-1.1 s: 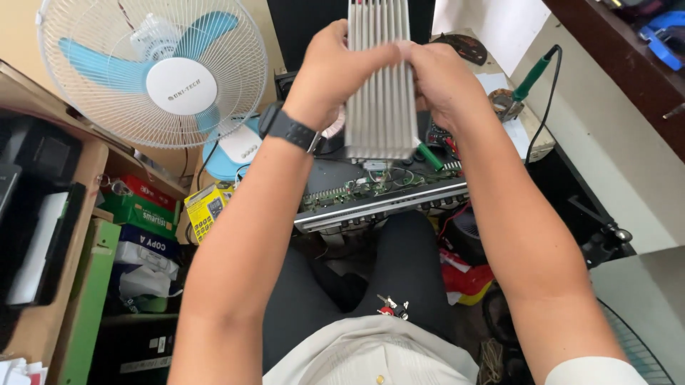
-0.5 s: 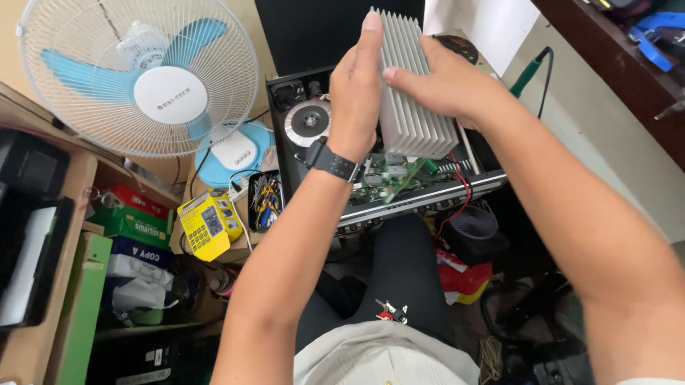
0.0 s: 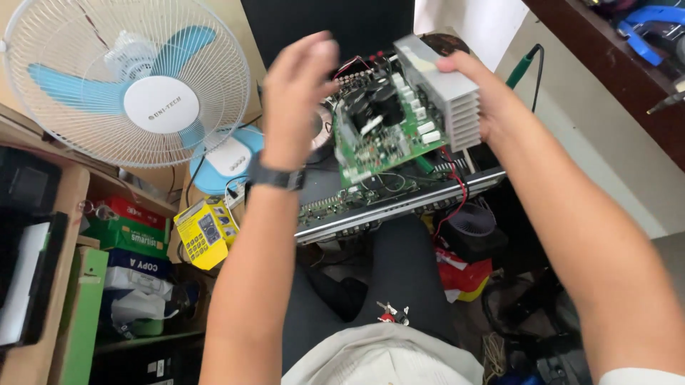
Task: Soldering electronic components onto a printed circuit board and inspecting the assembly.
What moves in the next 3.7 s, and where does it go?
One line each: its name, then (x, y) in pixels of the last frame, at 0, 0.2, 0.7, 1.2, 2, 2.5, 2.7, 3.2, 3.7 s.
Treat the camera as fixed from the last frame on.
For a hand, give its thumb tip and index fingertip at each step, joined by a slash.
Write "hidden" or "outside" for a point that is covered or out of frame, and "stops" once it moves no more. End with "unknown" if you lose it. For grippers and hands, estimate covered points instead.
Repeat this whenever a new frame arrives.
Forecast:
green amplifier circuit board with aluminum heatsink: (405, 110) (409, 106) (442, 114) (447, 126) (352, 118) (345, 76) (374, 85) (361, 105) (367, 69)
left hand: (327, 50)/(327, 36) (279, 96)/(284, 103) (351, 147)/(323, 116) (331, 135)/(330, 128) (317, 150)/(312, 153) (316, 157)/(321, 148) (323, 160)/(328, 155) (267, 111)/(293, 119) (284, 100)/(304, 108)
right hand: (435, 63)/(426, 76) (457, 65)/(439, 80) (495, 68)/(468, 74) (494, 91)/(468, 77) (413, 142)/(353, 94) (410, 127)/(350, 32) (414, 112)/outside (431, 122)/(339, 70) (405, 51)/(326, 43)

